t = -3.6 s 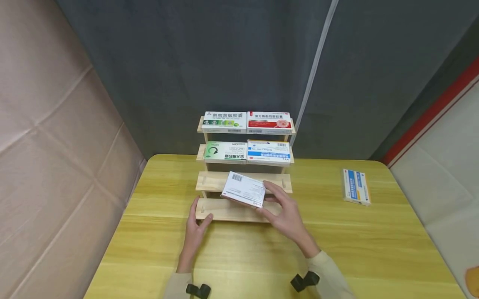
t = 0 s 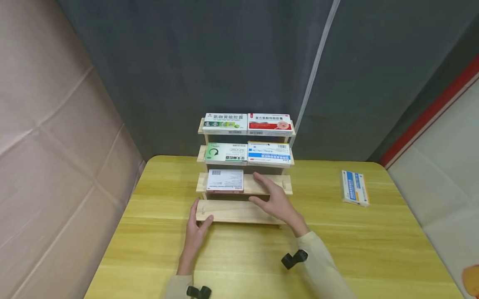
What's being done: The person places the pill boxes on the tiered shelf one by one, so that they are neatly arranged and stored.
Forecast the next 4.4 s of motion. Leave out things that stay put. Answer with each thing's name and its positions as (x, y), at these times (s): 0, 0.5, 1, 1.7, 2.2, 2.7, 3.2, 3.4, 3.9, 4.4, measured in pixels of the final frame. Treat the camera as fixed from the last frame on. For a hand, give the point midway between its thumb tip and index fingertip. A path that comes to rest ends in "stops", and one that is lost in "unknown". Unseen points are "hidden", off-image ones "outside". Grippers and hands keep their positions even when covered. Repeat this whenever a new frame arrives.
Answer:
right hand: (251, 186) (262, 190) (278, 192) (310, 185) (330, 188) (345, 192) (362, 198) (363, 199) (364, 202) (360, 200)

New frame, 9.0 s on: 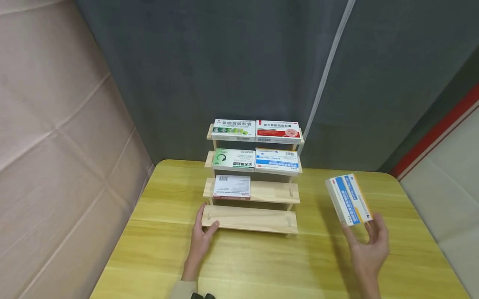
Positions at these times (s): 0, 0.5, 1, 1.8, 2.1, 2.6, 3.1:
white pill box with blue and orange stripes: (350, 200) (335, 205) (314, 206) (286, 199) (281, 197) (275, 194) (274, 191)
right hand: (361, 222) (350, 226) (332, 224) (305, 210) (299, 206) (294, 201) (293, 197)

